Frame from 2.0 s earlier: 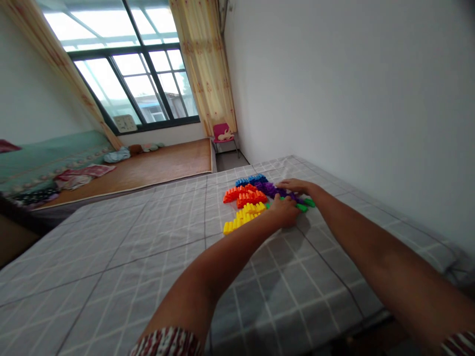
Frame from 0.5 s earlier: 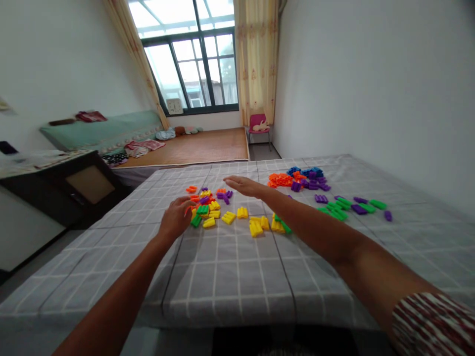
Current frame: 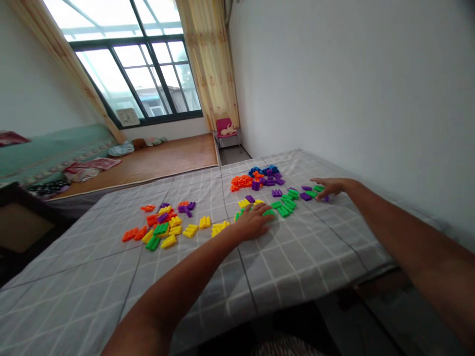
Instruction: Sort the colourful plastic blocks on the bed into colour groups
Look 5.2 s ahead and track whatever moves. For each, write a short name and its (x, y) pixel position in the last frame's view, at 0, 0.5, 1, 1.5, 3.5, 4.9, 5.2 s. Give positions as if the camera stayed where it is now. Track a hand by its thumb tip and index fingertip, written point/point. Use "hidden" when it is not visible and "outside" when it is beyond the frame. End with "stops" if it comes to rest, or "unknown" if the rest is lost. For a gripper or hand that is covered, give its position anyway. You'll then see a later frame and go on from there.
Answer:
pile of colourful plastic blocks: (230, 210) (218, 212) (196, 220) (199, 219) (170, 220) (171, 229) (171, 224)
left hand: (267, 228)/(274, 218) (237, 221)/(238, 216) (174, 220)/(179, 217) (251, 250)/(256, 235) (187, 225)/(186, 228) (234, 229)/(237, 220) (212, 228)/(214, 221)
right hand: (316, 197)/(310, 179) (260, 208)/(252, 195) (215, 184)/(211, 182) (261, 166)/(264, 166) (204, 202)/(202, 198) (229, 176)/(233, 176) (202, 191)/(203, 190)

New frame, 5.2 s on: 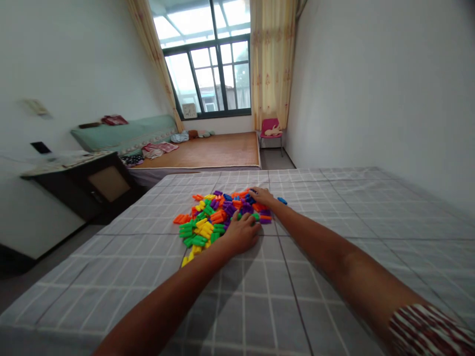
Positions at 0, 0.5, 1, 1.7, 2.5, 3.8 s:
pile of colourful plastic blocks: (217, 218) (220, 223) (210, 230) (216, 231) (231, 237) (249, 245)
left hand: (258, 237)/(260, 229) (205, 225)/(208, 215) (183, 213)/(192, 213) (189, 213)/(196, 215) (201, 210)/(207, 204) unknown
right hand: (249, 192)/(249, 191) (277, 199)/(277, 196) (221, 204)/(221, 197) (200, 194)/(204, 195) (231, 196)/(236, 199) (203, 199)/(206, 198)

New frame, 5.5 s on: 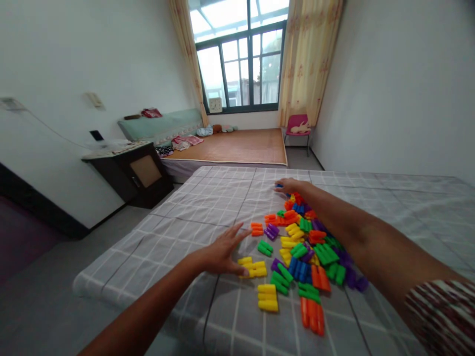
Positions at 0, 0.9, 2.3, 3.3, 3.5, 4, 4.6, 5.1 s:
pile of colourful plastic blocks: (301, 249) (332, 238) (309, 226) (316, 230) (317, 231) (310, 228) stops
orange plastic block: hidden hidden hidden hidden hidden (348, 215) (370, 213) (391, 213)
left hand: (248, 277)/(253, 231) (336, 338)/(345, 298) (304, 225)/(303, 214) (302, 213)/(306, 210) (327, 225)/(327, 216) (307, 221)/(306, 216) stops

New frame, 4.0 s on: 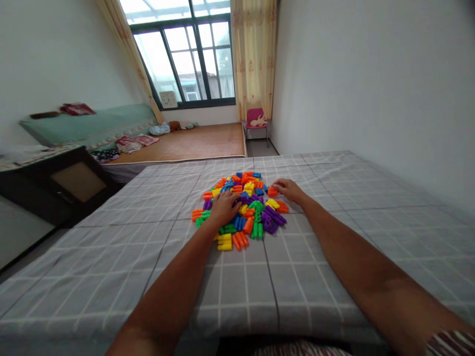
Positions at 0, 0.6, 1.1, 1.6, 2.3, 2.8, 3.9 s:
orange plastic block: (272, 192) (293, 188) (303, 184) (306, 182) (307, 179) (314, 186) (314, 186)
left hand: (241, 203)/(242, 199) (241, 204)/(242, 200) (240, 205)/(242, 198) (241, 203)/(242, 199) (240, 203)/(242, 198) (234, 200)/(236, 195) (247, 236)/(253, 229)
right hand: (274, 187)/(273, 189) (287, 191)/(289, 185) (304, 190)/(297, 178) (303, 189)/(299, 178) (303, 187)/(299, 178) (285, 199)/(276, 192) (274, 191)/(269, 191)

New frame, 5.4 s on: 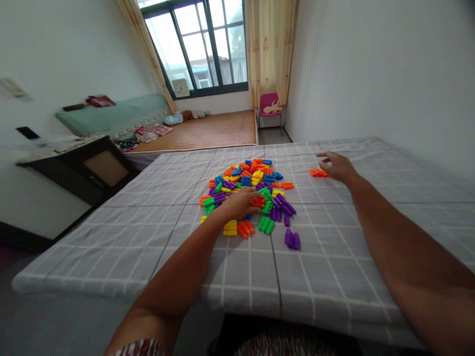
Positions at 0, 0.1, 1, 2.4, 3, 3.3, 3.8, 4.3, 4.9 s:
orange plastic block: (258, 202) (252, 198) (289, 161) hidden (314, 172) stops
left hand: (258, 208)/(261, 200) (256, 206)/(258, 199) (256, 189)/(257, 181) (244, 195)/(247, 189) (242, 195)/(248, 192) (242, 194)/(248, 192) (242, 189)/(247, 187) (241, 186)/(247, 180) (240, 187)/(242, 179)
right hand: (317, 163)/(315, 157) (304, 166)/(300, 161) (294, 170)/(287, 158) (296, 172)/(288, 168) (270, 174)/(264, 171) (254, 170)/(247, 166) (267, 181)/(263, 176) (266, 181)/(263, 183) (273, 173)/(269, 174)

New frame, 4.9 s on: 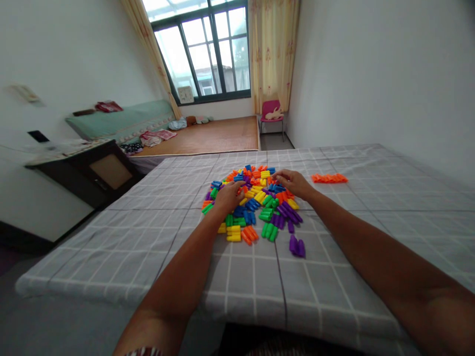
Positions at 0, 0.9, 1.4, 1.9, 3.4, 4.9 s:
orange plastic block: hidden (259, 195) (319, 178) (326, 187) (322, 185) (322, 185)
orange plastic block: hidden hidden hidden hidden (262, 197) (340, 185)
left hand: (244, 192)/(246, 184) (259, 190)/(256, 182) (259, 187)/(259, 186) (260, 189)/(260, 189) (261, 205)/(263, 197) (260, 197)/(266, 193)
right hand: (277, 178)/(273, 180) (262, 204)/(255, 191) (318, 181)/(318, 176) (329, 189)/(325, 185) (268, 193)/(260, 187) (344, 193)/(334, 187)

